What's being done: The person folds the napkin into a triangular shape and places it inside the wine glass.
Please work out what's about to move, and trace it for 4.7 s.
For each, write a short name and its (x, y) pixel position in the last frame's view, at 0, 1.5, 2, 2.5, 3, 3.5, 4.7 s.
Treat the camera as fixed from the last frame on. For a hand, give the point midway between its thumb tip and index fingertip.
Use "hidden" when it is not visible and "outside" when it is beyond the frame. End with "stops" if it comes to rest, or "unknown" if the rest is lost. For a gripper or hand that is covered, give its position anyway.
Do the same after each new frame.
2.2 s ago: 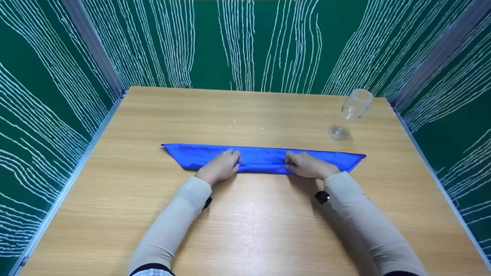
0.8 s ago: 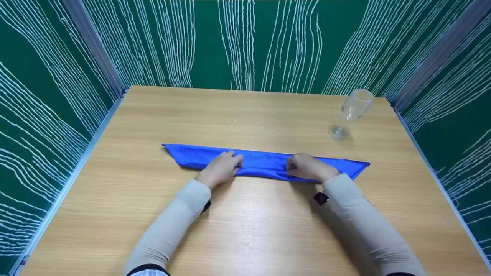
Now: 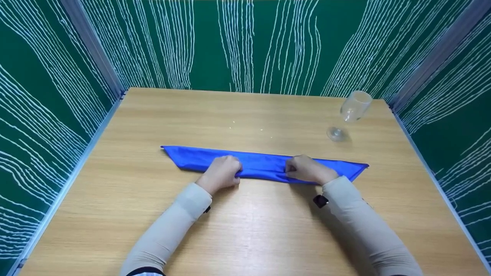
left hand: (247, 174) (250, 166) (250, 165) (249, 162) (249, 160) (248, 158) (251, 165)
right hand: (297, 173) (296, 176) (296, 171) (296, 167) (297, 164) (296, 162) (298, 169)

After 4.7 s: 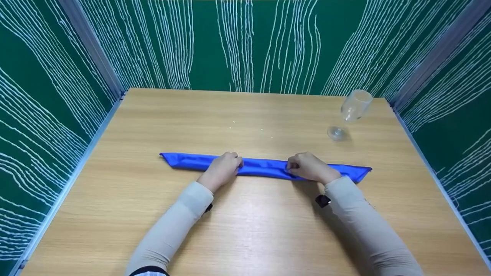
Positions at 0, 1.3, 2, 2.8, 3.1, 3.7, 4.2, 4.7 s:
left hand: (251, 165) (248, 163) (251, 162) (249, 160) (249, 159) (249, 155) (261, 158) (260, 159)

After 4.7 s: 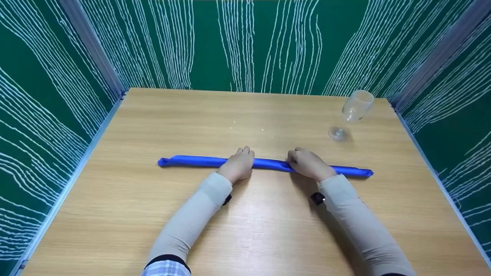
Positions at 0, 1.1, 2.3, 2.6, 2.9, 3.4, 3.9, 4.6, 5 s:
blue cloth napkin: (266, 163) (264, 164) (264, 156) (265, 151) (268, 144) (272, 133) (279, 125) (277, 127) (275, 130)
left hand: (261, 159) (260, 160) (267, 155) (269, 152) (272, 148) (280, 135) (288, 122) stops
right hand: (299, 162) (283, 166) (281, 159) (281, 155) (282, 148) (284, 136) (291, 122) (287, 118) (281, 124)

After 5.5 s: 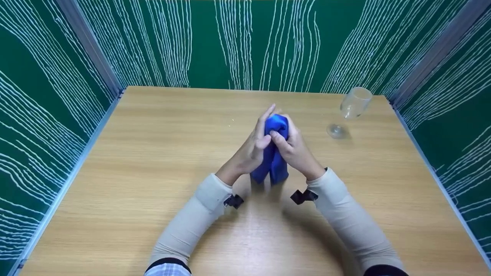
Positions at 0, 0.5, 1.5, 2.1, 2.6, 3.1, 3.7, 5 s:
blue cloth napkin: (274, 136) (273, 142) (256, 139) (233, 135) (227, 133) (222, 133) (219, 132) (211, 130)
clear wine glass: (349, 111) (349, 111) (349, 111) (349, 111) (349, 111) (350, 111) (347, 118) (289, 135)
left hand: (283, 119) (293, 141) (274, 136) (253, 132) (246, 129) (242, 129) (239, 129) (231, 125)
right hand: (279, 124) (280, 127) (295, 124) (334, 125) (353, 121) (350, 118) (350, 120) (290, 141)

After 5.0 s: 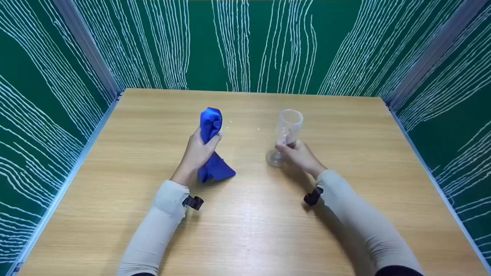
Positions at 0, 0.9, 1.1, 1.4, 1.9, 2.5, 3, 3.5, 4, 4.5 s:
blue cloth napkin: (209, 132) (204, 132) (204, 131) (204, 132) (207, 131) (216, 132) (234, 135) (242, 144) (243, 143) (242, 133)
clear wine glass: (285, 136) (265, 145) stops
left hand: (228, 127) (223, 128) (224, 129) (224, 129) (226, 125) (235, 124) (251, 137) (261, 141) (260, 146) (257, 133)
right hand: (288, 143) (270, 150) (270, 149) (272, 155) (294, 136) (309, 108) (274, 122) (258, 137) (262, 140) (271, 127)

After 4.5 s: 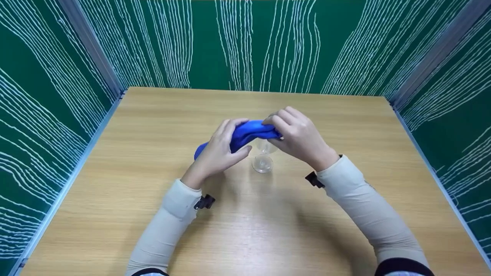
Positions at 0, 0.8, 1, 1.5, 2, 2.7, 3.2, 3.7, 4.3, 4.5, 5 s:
blue cloth napkin: (244, 133) (246, 116) (243, 114) (233, 115) (225, 104) (228, 85) (241, 76) (260, 89) (262, 105) (267, 110) (268, 111)
left hand: (259, 132) (268, 130) (257, 119) (244, 109) (245, 100) (264, 90) (278, 92) (284, 105) (284, 118) (277, 121) (274, 116)
right hand: (274, 127) (286, 112) (285, 115) (279, 124) (277, 119) (282, 112) (283, 106) (285, 111) (285, 120) (285, 112) (292, 109)

